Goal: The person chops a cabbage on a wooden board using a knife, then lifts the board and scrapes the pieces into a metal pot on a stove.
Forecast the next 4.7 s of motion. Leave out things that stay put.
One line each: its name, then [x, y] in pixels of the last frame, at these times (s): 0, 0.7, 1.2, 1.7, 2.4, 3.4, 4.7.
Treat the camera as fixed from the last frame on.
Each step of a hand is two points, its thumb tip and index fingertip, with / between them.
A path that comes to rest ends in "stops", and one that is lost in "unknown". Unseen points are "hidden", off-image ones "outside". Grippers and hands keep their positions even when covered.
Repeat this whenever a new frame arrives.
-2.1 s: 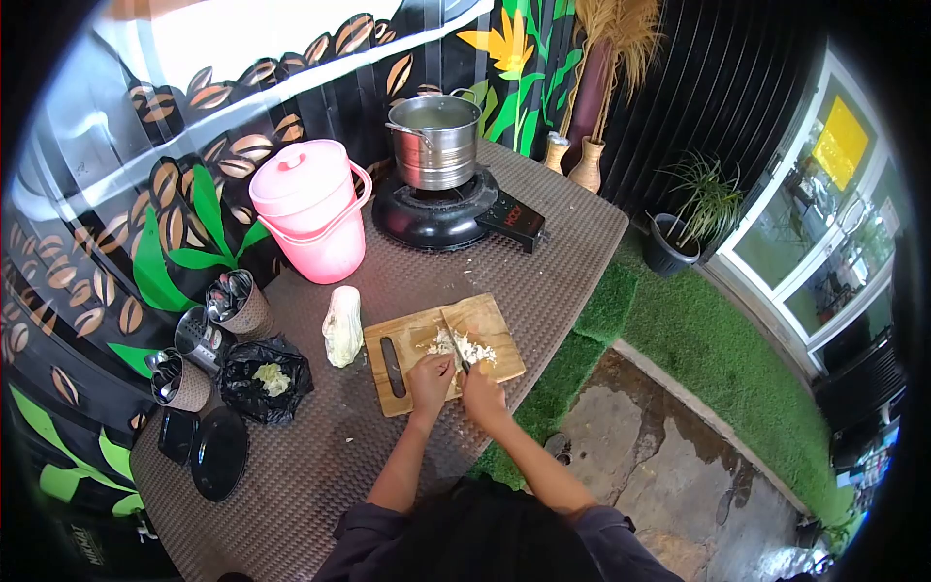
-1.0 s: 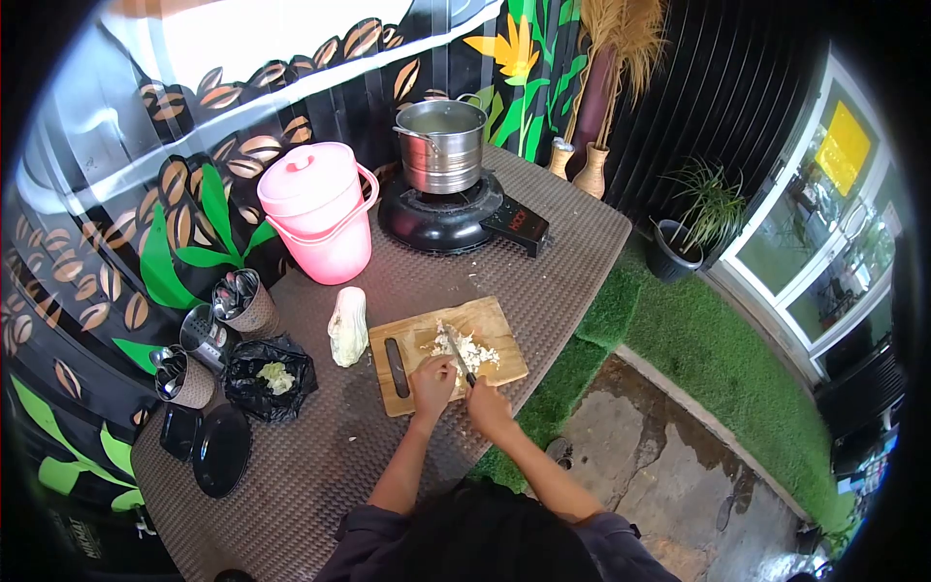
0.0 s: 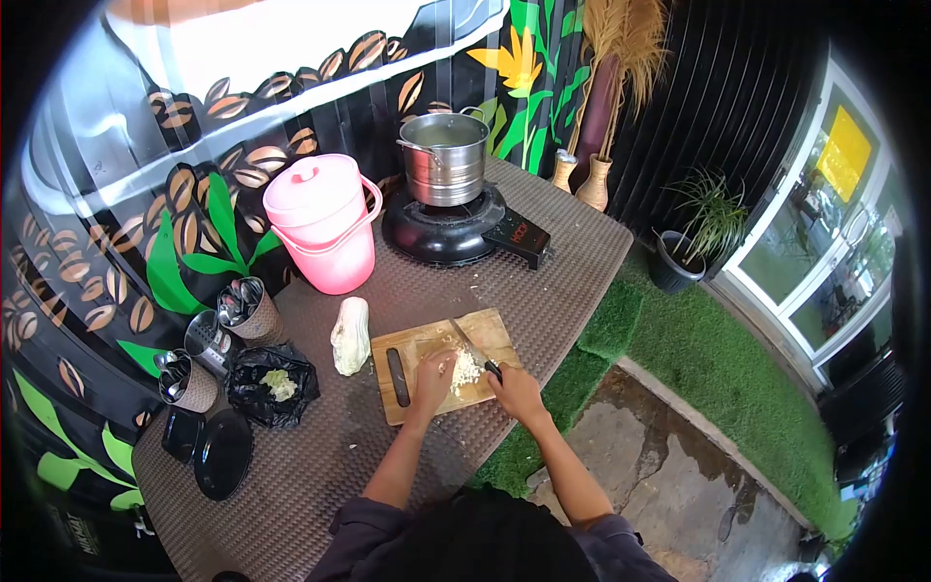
kitchen knife with black handle: [480, 356] [474, 364] [469, 364] [467, 364] [464, 370] stops
left hand: [455, 358]/[456, 351] [446, 362]/[445, 358] [450, 366]/[449, 362] [457, 372]/[455, 370] [460, 375]/[457, 372] [448, 372]/[450, 363] [455, 387]/[449, 365]
right hand: [488, 373]/[501, 376] [481, 388]/[495, 388] [476, 388]/[489, 387] [472, 388]/[485, 390] [467, 397]/[478, 398] [471, 392]/[485, 393] [465, 397]/[479, 398]

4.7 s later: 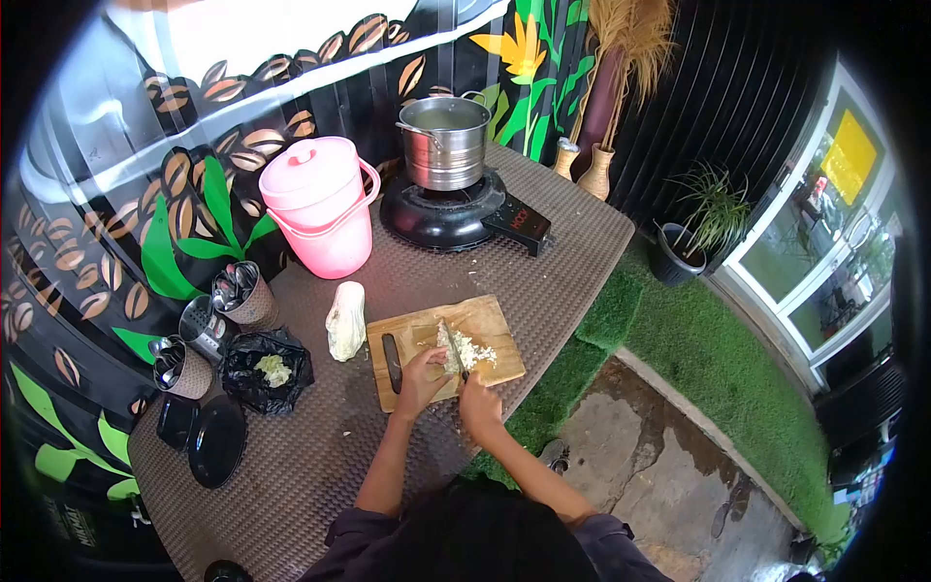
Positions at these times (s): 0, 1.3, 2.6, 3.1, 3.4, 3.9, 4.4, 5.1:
left hand: [451, 374]/[446, 352] [436, 331]/[439, 324] [447, 365]/[449, 355] [449, 364]/[446, 356] [444, 364]/[447, 357] [438, 361]/[439, 358] stops
right hand: [462, 384]/[475, 386] [476, 370]/[487, 373] [462, 382]/[476, 386] [458, 388]/[474, 387] [455, 384]/[469, 384] [455, 387]/[471, 389] [450, 391]/[466, 392] [461, 370]/[475, 372]

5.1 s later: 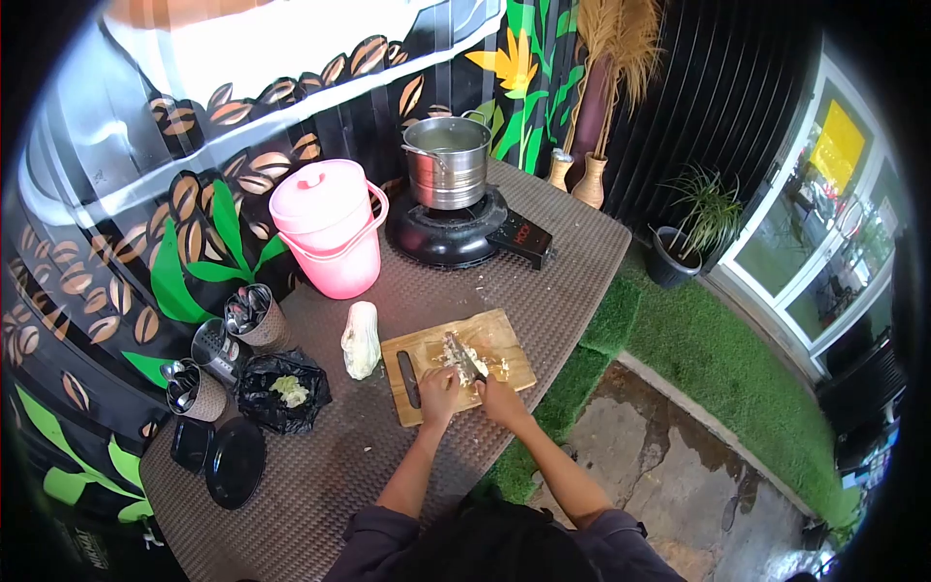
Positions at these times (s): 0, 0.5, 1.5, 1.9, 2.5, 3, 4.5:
kitchen knife with black handle: [470, 367] [482, 375] [510, 380] [503, 367] [496, 371] [500, 373] [512, 373]
left hand: [457, 374]/[455, 369] [483, 401]/[487, 383] [477, 364]/[470, 343] [474, 359]/[470, 358] [495, 383]/[498, 363] [511, 392]/[512, 372] [468, 369]/[465, 363]
right hand: [477, 383]/[489, 383] [496, 388]/[494, 407] [527, 389]/[532, 409] [518, 382]/[524, 388] [509, 394]/[522, 389] [516, 395]/[530, 390] [522, 395]/[537, 395]

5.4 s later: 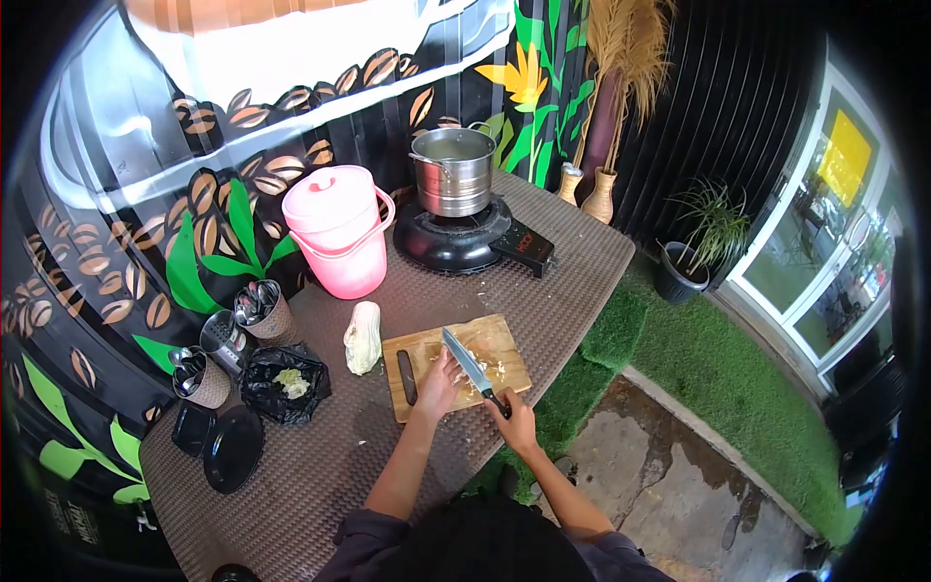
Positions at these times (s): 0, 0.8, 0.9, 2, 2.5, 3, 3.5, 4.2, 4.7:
wooden cutting board: [455, 368] [455, 368] [455, 368] [455, 368] [453, 367] [456, 369] [476, 283] [438, 126] [427, 132]
kitchen knife with black handle: [477, 375] [485, 381] [480, 384] [512, 365] [507, 353] [519, 352] [538, 249] [478, 108] [441, 115]
pile of chopped cabbage: [465, 370] [465, 370] [465, 370] [465, 370] [465, 370] [464, 368] [488, 270] [452, 107] [458, 104]
left hand: [439, 350]/[459, 349] [440, 346]/[467, 348] [438, 346]/[465, 347] [457, 354]/[474, 358] [434, 367]/[423, 362] [437, 349]/[420, 361] [433, 266]/[449, 271] [392, 89]/[413, 103] [388, 101]/[407, 108]
right hand: [489, 402]/[503, 400] [494, 408]/[508, 406] [492, 411]/[506, 409] [519, 390]/[535, 394] [512, 363]/[520, 370] [523, 365]/[523, 372] [553, 262]/[550, 266] [489, 108]/[485, 119] [458, 129]/[464, 132]

